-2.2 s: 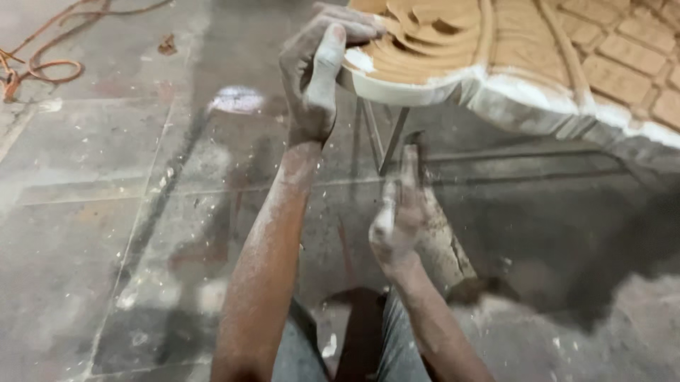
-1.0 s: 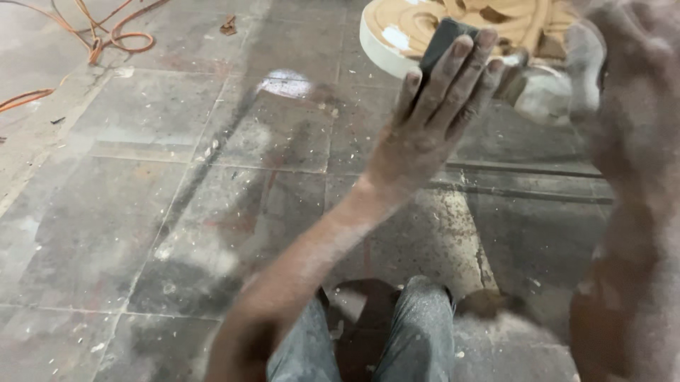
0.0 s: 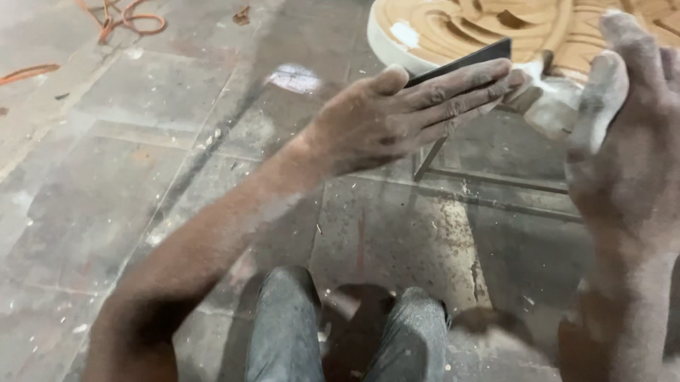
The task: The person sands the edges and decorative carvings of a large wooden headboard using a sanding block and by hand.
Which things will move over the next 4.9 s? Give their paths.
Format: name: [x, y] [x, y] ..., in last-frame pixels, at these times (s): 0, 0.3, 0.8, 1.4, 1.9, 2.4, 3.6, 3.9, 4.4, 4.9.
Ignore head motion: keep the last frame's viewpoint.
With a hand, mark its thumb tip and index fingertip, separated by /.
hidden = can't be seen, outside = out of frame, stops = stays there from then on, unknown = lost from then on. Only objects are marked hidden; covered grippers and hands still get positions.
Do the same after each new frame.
flat dark gray sanding block: [467, 62] [402, 52] [488, 53] [451, 57] [268, 42] hidden [410, 98] [391, 71] [399, 71] [369, 51]
left hand: [426, 100]/[475, 101] [360, 84]/[431, 106] [398, 71]/[471, 98] [385, 101]/[449, 108] [297, 109]/[286, 78] [416, 93]/[388, 38] [400, 103]/[370, 34] [422, 101]/[415, 54] [398, 77]/[380, 20] [427, 100]/[417, 50]
right hand: [613, 73]/[618, 42] [607, 73]/[609, 47] [619, 96]/[602, 71] [617, 103]/[612, 68] [599, 112]/[606, 73] [607, 102]/[595, 72] [601, 99]/[584, 89] [592, 104]/[582, 89] [607, 98]/[584, 83] [602, 98]/[582, 86]

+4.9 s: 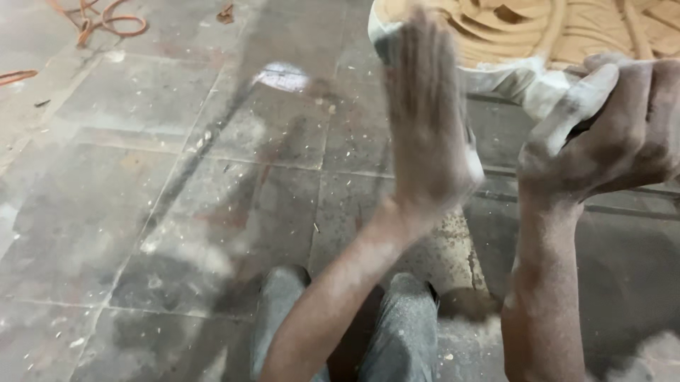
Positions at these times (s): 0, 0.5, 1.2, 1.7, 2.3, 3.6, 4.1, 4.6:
flat dark gray sanding block: [391, 48] [453, 67] [408, 102] [408, 31] outside outside outside [365, 11]
left hand: [446, 95]/[442, 46] [464, 113]/[491, 76] [421, 99]/[387, 41] [425, 29]/outside outside outside [373, 1]/outside [381, 48]/[337, 0]
right hand: [621, 92]/[600, 80] [612, 96]/[595, 94] [578, 127]/[573, 114] [601, 32]/[594, 52] outside outside outside outside

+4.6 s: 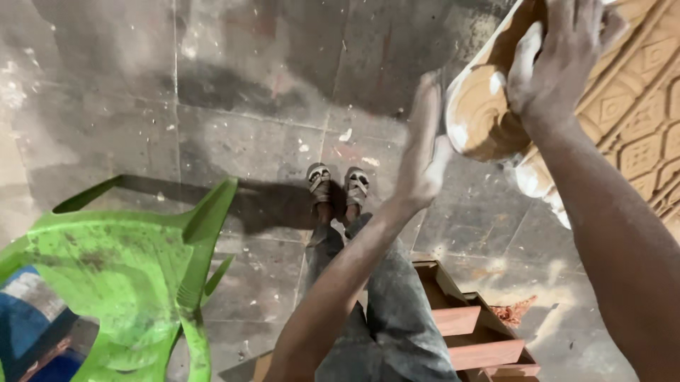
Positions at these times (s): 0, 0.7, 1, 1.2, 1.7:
left hand: [440, 144]/[424, 94] [506, 69]/outside [535, 38]/outside outside outside
right hand: [539, 39]/outside outside outside outside outside

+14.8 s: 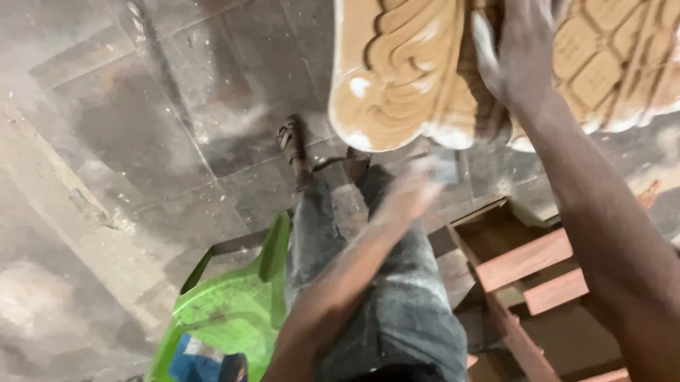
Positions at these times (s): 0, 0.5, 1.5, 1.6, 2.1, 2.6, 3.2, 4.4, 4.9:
flat dark gray sanding block: [442, 167] [478, 168] [531, 166] [538, 158] [609, 151] [625, 136] [656, 131] [652, 133] [592, 125]
left hand: [435, 178]/[440, 170] [471, 184]/[473, 171] [532, 170]/[529, 154] [549, 159]/[548, 145] [605, 160]/[597, 137] [607, 146]/[601, 130] [634, 136]/[633, 138] [605, 142]/[583, 120] [551, 136]/[555, 136]
right hand: [482, 24]/outside [570, 50]/[605, 5] outside outside outside outside outside outside outside

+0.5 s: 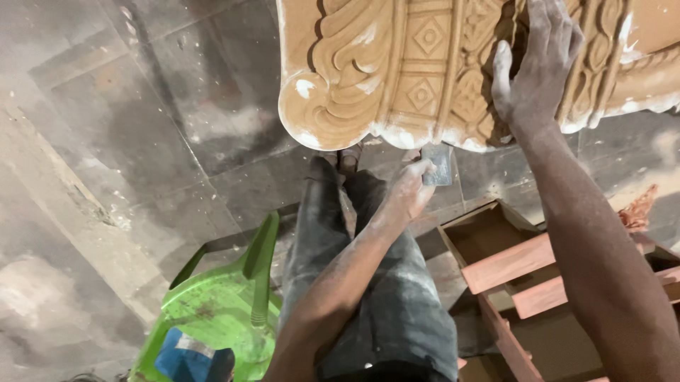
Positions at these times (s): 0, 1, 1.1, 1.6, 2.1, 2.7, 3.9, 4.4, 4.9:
flat dark gray sanding block: [437, 166] [487, 164] [496, 156] [567, 150] [582, 134] [607, 129] [606, 131] [559, 123] [561, 129]
left hand: [430, 182]/[432, 168] [488, 168]/[484, 152] [508, 157]/[506, 143] [563, 158]/[555, 135] [564, 145]/[556, 128] [585, 135]/[584, 136] [559, 140]/[539, 118] [518, 134]/[522, 134] [523, 136]/[527, 129]
right hand: [512, 49]/[536, 5] [651, 24]/outside outside outside outside outside outside stops

